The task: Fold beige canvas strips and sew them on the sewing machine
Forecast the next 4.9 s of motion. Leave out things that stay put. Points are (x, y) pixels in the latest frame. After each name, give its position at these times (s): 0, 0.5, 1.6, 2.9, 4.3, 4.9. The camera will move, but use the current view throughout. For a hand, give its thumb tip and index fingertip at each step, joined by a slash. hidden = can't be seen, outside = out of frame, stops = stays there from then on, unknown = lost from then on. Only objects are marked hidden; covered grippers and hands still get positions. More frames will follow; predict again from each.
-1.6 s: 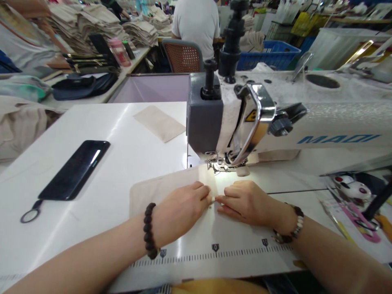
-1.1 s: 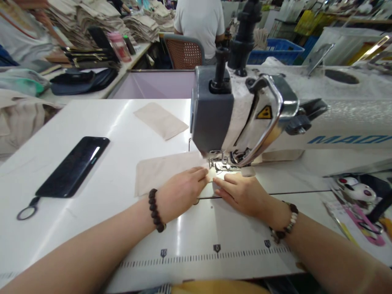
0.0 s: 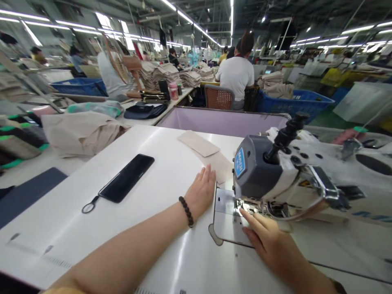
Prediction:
folded beige canvas strip: hidden (315, 210) (299, 211) (222, 249) (221, 243) (216, 241)
left hand: (210, 186)/(216, 178) (217, 195)/(223, 193) (218, 196)/(223, 191) (193, 256)/(192, 248) (183, 233)/(189, 227) (186, 233)/(188, 227)
right hand: (248, 227)/(240, 212) (285, 211)/(288, 209) (309, 206)/(298, 204) (267, 260)/(268, 268) (255, 263)/(249, 249) (256, 258)/(247, 249)

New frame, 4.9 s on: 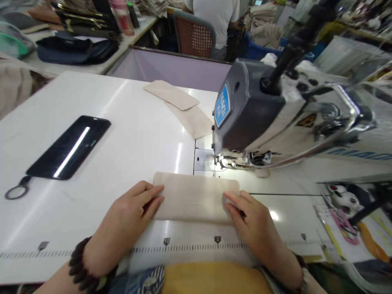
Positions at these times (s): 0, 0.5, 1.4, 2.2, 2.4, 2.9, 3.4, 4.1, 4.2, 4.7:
folded beige canvas strip: (195, 197) (195, 197) (200, 196) (203, 176) (206, 166) (206, 161) (206, 159) (203, 151) (203, 150) (201, 142)
left hand: (162, 196)/(166, 190) (163, 196)/(165, 189) (206, 212)/(201, 180) (202, 186)/(199, 168) (208, 170)/(208, 164) (211, 172)/(210, 165) (211, 169)/(211, 163) (212, 177)/(212, 178) (213, 175)/(212, 176) (212, 166)/(212, 167)
right hand: (231, 203)/(224, 197) (231, 201)/(224, 194) (205, 211)/(203, 193) (226, 198)/(216, 193) (228, 189)/(216, 182) (223, 187)/(218, 178) (222, 185)/(217, 175) (223, 183)/(218, 176) (222, 181)/(218, 173) (221, 180)/(219, 171)

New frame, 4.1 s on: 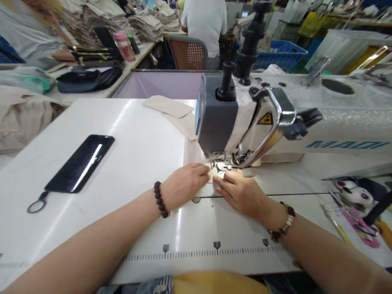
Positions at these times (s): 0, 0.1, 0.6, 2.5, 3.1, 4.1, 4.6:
folded beige canvas strip: (198, 157) (197, 155) (195, 149) (174, 161) (174, 156) (199, 168) (198, 159)
left hand: (208, 181)/(209, 182) (208, 179)/(208, 180) (207, 170)/(208, 172) unknown
right hand: (218, 187)/(214, 180) (217, 185)/(214, 177) (216, 183)/(215, 174) (227, 180)/(215, 173) (227, 181)/(215, 173) (226, 190)/(217, 190) (226, 184)/(217, 183)

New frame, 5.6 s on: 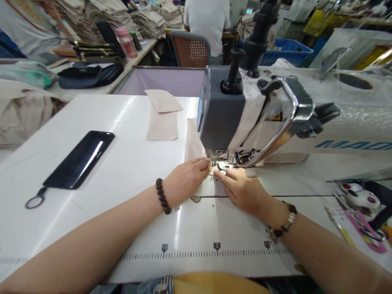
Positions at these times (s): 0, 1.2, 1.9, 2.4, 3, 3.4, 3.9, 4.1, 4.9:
folded beige canvas strip: (196, 147) (171, 185) (174, 173) (176, 157) (169, 137) (175, 121) stops
folded beige canvas strip: hidden hidden hidden hidden hidden (275, 160) (260, 157) (264, 158) (273, 233)
left hand: (209, 175)/(211, 176) (214, 198)/(208, 189) (207, 190)/(213, 186) (209, 170)/(214, 168) (182, 158)/(188, 153) (182, 156)/(191, 147) (184, 157)/(194, 150) (183, 157)/(192, 149) (211, 209)/(215, 191)
right hand: (226, 181)/(215, 174) (229, 180)/(216, 173) (226, 188)/(220, 187) (228, 180)/(216, 173) (227, 181)/(215, 172) (251, 165)/(251, 164) (259, 161)/(255, 152) (270, 162)/(262, 158) (254, 274)/(252, 271)

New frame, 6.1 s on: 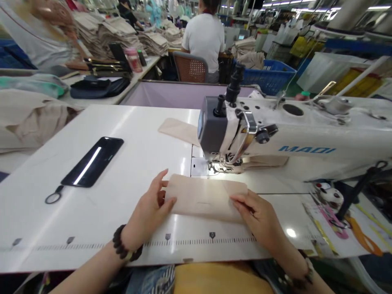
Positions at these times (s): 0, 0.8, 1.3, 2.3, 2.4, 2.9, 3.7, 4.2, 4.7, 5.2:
folded beige canvas strip: (206, 198) (202, 201) (201, 201) (203, 201) (202, 199) (201, 198) (200, 172) (200, 168) (201, 167) (199, 165)
left hand: (172, 196)/(170, 175) (168, 202)/(173, 194) (167, 202)/(172, 196) (172, 204)/(184, 194) (176, 205)/(192, 200) (198, 214)/(190, 183) (202, 175)/(204, 169) (207, 180)/(208, 172) (206, 178)/(207, 171) (205, 187)/(204, 188)
right hand: (237, 202)/(230, 199) (229, 205)/(224, 198) (227, 203)/(224, 198) (229, 200)/(228, 190) (226, 200)/(218, 192) (206, 213)/(203, 193) (216, 191)/(209, 187) (214, 188)/(212, 182) (214, 188)/(211, 181) (214, 191)/(213, 186)

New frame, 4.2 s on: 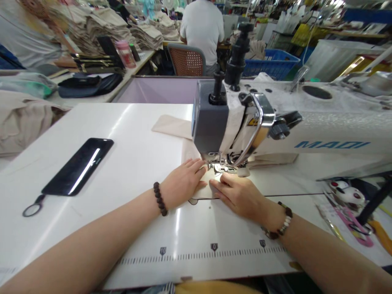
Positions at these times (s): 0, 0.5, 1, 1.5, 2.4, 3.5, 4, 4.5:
folded beige canvas strip: (198, 169) (199, 168) (198, 165) (195, 157) (170, 192) (172, 162) (172, 161) (151, 159)
left hand: (206, 182)/(208, 173) (206, 180)/(207, 172) (204, 191)/(203, 192) (206, 175)/(206, 172) (208, 207)/(208, 205) (202, 177)/(208, 172) (200, 176)/(206, 169) (144, 149)/(158, 126)
right hand: (215, 192)/(212, 185) (214, 192)/(212, 183) (215, 196)/(213, 190) (216, 183)/(212, 176) (219, 199)/(217, 194) (213, 187)/(211, 178) stops

